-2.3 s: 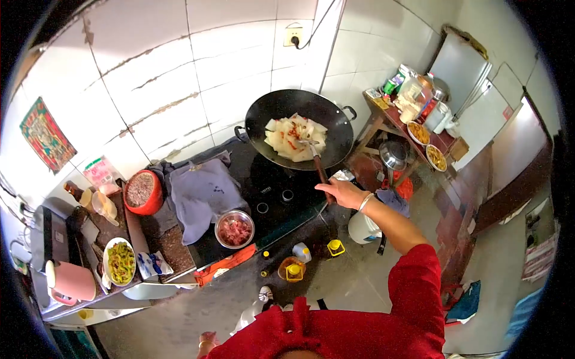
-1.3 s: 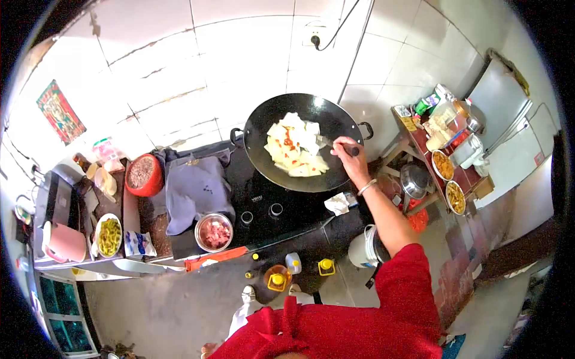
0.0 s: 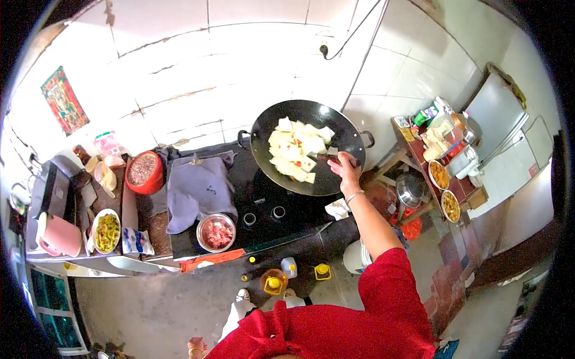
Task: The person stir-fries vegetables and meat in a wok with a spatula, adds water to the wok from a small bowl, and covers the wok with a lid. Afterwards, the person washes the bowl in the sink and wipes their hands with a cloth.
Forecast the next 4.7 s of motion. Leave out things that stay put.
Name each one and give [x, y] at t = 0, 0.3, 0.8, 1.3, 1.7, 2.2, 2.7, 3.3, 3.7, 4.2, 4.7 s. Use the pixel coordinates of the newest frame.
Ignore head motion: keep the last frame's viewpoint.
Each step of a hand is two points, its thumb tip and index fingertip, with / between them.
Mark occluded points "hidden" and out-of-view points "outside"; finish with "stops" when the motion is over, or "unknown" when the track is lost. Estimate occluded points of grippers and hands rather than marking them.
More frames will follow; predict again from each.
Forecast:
metal spatula with dark wooden handle: [331, 159] [321, 143] [336, 154] [342, 163] [359, 171] [336, 154] [324, 161] [321, 170] [318, 172] [315, 178] [317, 178]
left hand: [204, 339]/[204, 339] [208, 338]/[208, 338] [193, 325]/[194, 327] [202, 323]/[202, 326] [207, 328]/[208, 330] [197, 329]/[198, 330] [196, 319]/[196, 320] [200, 327]/[201, 327] [198, 323]/[199, 323] [200, 327]/[201, 328] [197, 323]/[197, 324]
right hand: [341, 154]/[341, 153] [331, 145]/[329, 142] [342, 156]/[341, 154] [347, 164]/[347, 164] [379, 143]/[378, 149] [350, 155]/[349, 153] [340, 171]/[339, 167] [328, 188]/[328, 180] [324, 196]/[324, 189] [324, 203]/[323, 196] [327, 204]/[327, 195]

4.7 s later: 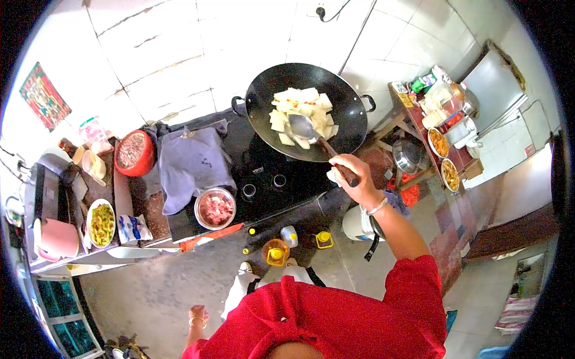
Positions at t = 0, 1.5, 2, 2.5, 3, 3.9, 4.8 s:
metal spatula with dark wooden handle: [324, 144] [316, 102] [352, 107] [338, 114] [334, 118] [373, 152] [382, 143]
raw meat slices: [216, 210] [216, 210] [216, 210] [216, 210] [216, 210] [210, 209] [299, 112]
left hand: [204, 305]/[204, 306] [209, 306]/[210, 307] [207, 303]/[207, 304] [202, 297]/[203, 298] [198, 255]/[201, 259] [211, 203]/[210, 198] [297, 97]/[298, 95]
right hand: [336, 171]/[336, 162] [328, 130]/[321, 119] [355, 126]/[356, 116] [345, 130]/[345, 121] [346, 134]/[348, 128] [382, 181]/[387, 176] [391, 175]/[394, 170]

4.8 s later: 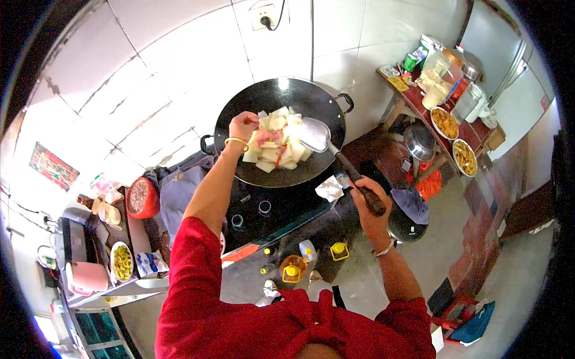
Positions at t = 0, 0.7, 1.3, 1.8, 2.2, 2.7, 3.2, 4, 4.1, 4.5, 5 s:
metal spatula with dark wooden handle: [340, 156] [309, 146] [297, 165] [326, 164] [344, 164] [351, 155] [346, 148] [310, 159] [302, 161] [266, 163] [274, 154]
raw meat slices: [266, 136] [270, 144] [270, 144] [270, 144] [270, 144] [286, 143] [289, 146] [256, 152] stops
left hand: [257, 121]/[257, 119] [225, 157]/[226, 150] [221, 246]/[223, 234] [222, 238]/[222, 232] [208, 223]/[208, 220] [283, 123]/[287, 116] [288, 121]/[285, 115] [202, 255]/[195, 258] [202, 254]/[200, 257] [205, 253]/[205, 256] [205, 254]/[205, 258]
right hand: [357, 192]/[360, 185] [320, 172]/[320, 164] [324, 194]/[325, 188] [357, 193]/[362, 186] [377, 190]/[381, 185] [368, 186]/[372, 181] [359, 182]/[362, 175] [331, 184]/[331, 178] [320, 187]/[321, 180] [288, 189]/[286, 184] [291, 175]/[288, 167]

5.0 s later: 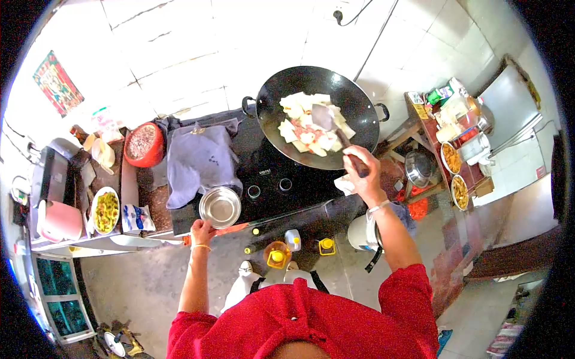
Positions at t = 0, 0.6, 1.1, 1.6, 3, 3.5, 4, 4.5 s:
metal spatula with dark wooden handle: [340, 135] [318, 107] [337, 124] [363, 144] [308, 109] [330, 94] [321, 114] [300, 132]
small stainless steel bowl: [220, 207] [216, 218] [210, 223] [198, 227] [189, 241] [182, 245] [179, 248] [164, 276]
left hand: [209, 220]/[208, 224] [207, 233]/[206, 234] [201, 238]/[201, 236] [190, 242]/[189, 239] [185, 254]/[184, 254] [178, 259]/[177, 260] [176, 263]/[175, 263] [165, 289]/[165, 287]
right hand: [348, 158]/[350, 151] [328, 143]/[323, 132] [347, 152]/[342, 141] [367, 165]/[370, 158] [330, 115]/[330, 111] [339, 101]/[341, 97] [331, 145]/[321, 131] [309, 161]/[307, 154]

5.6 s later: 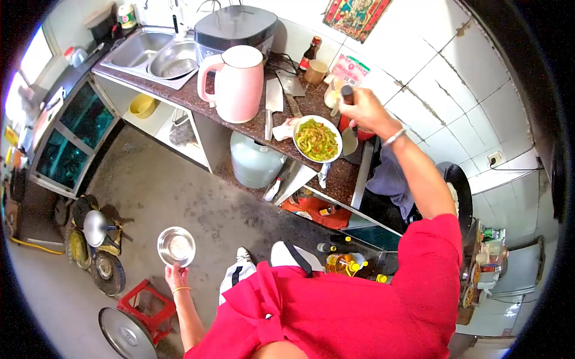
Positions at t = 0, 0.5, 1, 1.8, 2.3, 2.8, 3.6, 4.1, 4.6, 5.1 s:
metal spatula with dark wooden handle: [350, 121] [308, 118] hidden hidden hidden hidden hidden hidden hidden hidden
small stainless steel bowl: [176, 247] [149, 197] [136, 134] [125, 56] [140, 44] [145, 48] [157, 52] [156, 47] [155, 41] [189, 27]
left hand: [175, 263]/[173, 264] [146, 212]/[144, 212] [128, 145]/[126, 146] [119, 64]/[118, 65] [134, 50]/[134, 51] [140, 54]/[140, 54] [151, 53]/[155, 51] [135, 51]/[136, 50] [147, 40]/[148, 40] [180, 27]/[182, 28]
right hand: [342, 104]/[347, 106] [289, 93]/[300, 91] [278, 111]/[281, 105] [166, 93]/[167, 97] [176, 26]/[176, 24] [175, 36]/[178, 33] [177, 37]/[178, 37] [180, 24]/[181, 25] [211, 30]/[219, 29] [198, 39]/[205, 35]

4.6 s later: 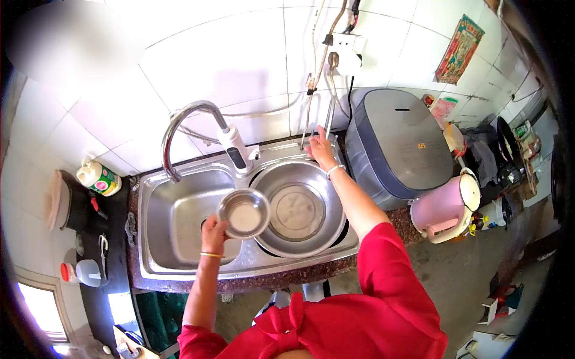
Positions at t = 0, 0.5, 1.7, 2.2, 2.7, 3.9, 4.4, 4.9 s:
small stainless steel bowl: [243, 214] [308, 164] [311, 171] [305, 178] [304, 199] [498, 232] [525, 186] [520, 158]
left hand: [225, 221]/[226, 220] [289, 171]/[292, 171] [295, 176]/[294, 178] [290, 185]/[287, 188] [288, 207]/[285, 208] [496, 227]/[494, 228] [524, 181]/[523, 182] [519, 155]/[519, 155]
right hand: [311, 139]/[315, 130] [308, 165]/[308, 152] [314, 153]/[308, 148] [315, 148]/[309, 144] [341, 176]/[336, 172] [476, 303]/[474, 301] [480, 294]/[479, 294] [497, 271]/[497, 271]

